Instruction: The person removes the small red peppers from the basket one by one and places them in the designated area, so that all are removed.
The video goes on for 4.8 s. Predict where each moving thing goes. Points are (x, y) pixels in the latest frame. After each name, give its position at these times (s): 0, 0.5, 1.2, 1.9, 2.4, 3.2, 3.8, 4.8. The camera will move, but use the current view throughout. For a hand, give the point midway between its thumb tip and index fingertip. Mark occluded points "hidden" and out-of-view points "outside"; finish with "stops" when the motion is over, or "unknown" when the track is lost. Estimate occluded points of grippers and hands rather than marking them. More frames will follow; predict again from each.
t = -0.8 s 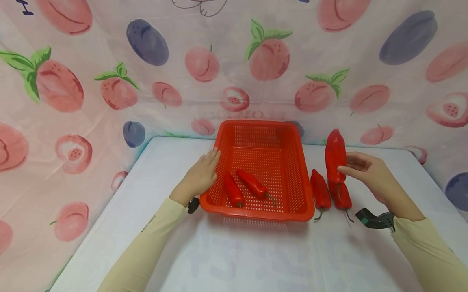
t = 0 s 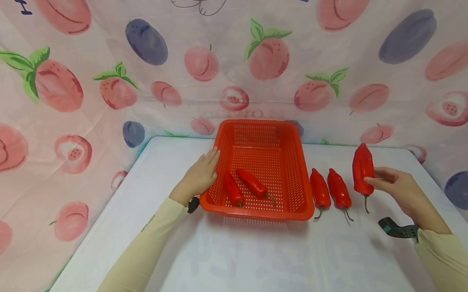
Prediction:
small red pepper: (363, 170) (363, 179) (362, 183) (358, 188) stops
right hand: (368, 173) (370, 182) (370, 187) (365, 191) unknown

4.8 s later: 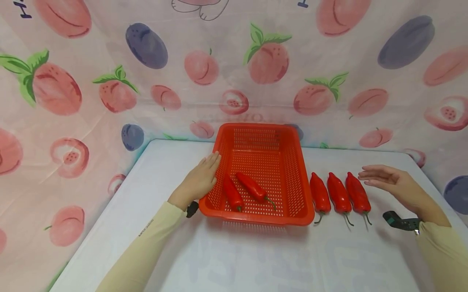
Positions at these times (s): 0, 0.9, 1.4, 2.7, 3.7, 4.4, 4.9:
right hand: (363, 175) (325, 160) (296, 157) (253, 165) (251, 180) (250, 183) (250, 186)

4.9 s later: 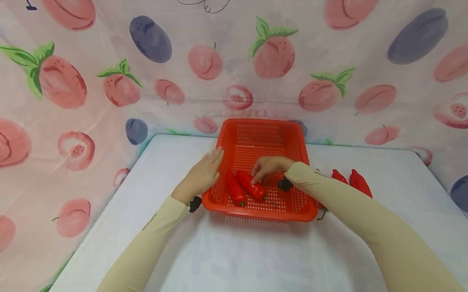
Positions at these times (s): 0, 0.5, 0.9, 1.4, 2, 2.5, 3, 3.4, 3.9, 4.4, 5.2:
small red pepper: (252, 185) (252, 185) (252, 184) (249, 181) (245, 166) (244, 157) (248, 142) (254, 135) (270, 133) (287, 134) (327, 142)
right hand: (253, 182) (252, 183) (252, 182) (251, 177) (248, 163) (246, 157) (252, 141) (259, 135) (272, 135) (289, 137) (327, 142)

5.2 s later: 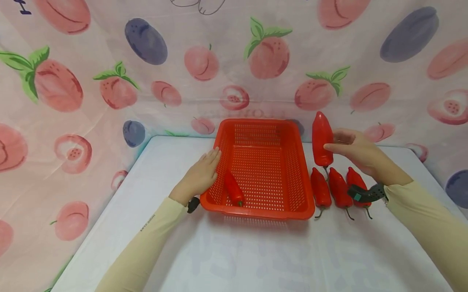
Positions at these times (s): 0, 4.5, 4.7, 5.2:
small red pepper: (322, 140) (380, 190) stops
right hand: (323, 141) (388, 188) stops

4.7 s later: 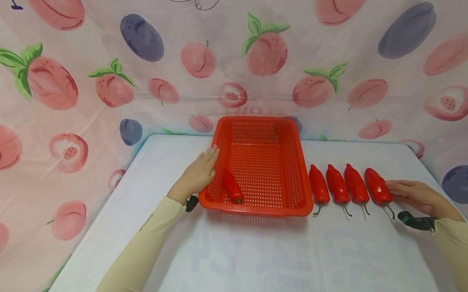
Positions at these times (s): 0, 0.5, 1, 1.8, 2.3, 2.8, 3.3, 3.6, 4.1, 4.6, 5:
right hand: (388, 185) (386, 187) (383, 187) (385, 187) (392, 183) (394, 172) (376, 159) (363, 154) (341, 147) (312, 145) (288, 150)

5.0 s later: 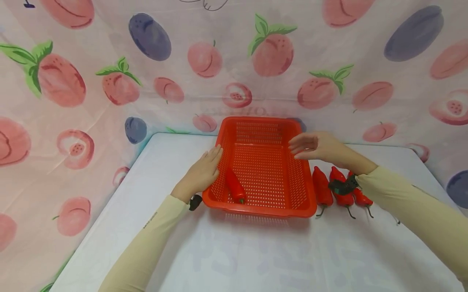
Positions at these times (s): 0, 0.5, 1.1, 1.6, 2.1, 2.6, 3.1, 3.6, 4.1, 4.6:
right hand: (292, 151) (267, 160) (248, 166) (238, 170) (238, 174) (238, 178) (238, 179) (236, 178) stops

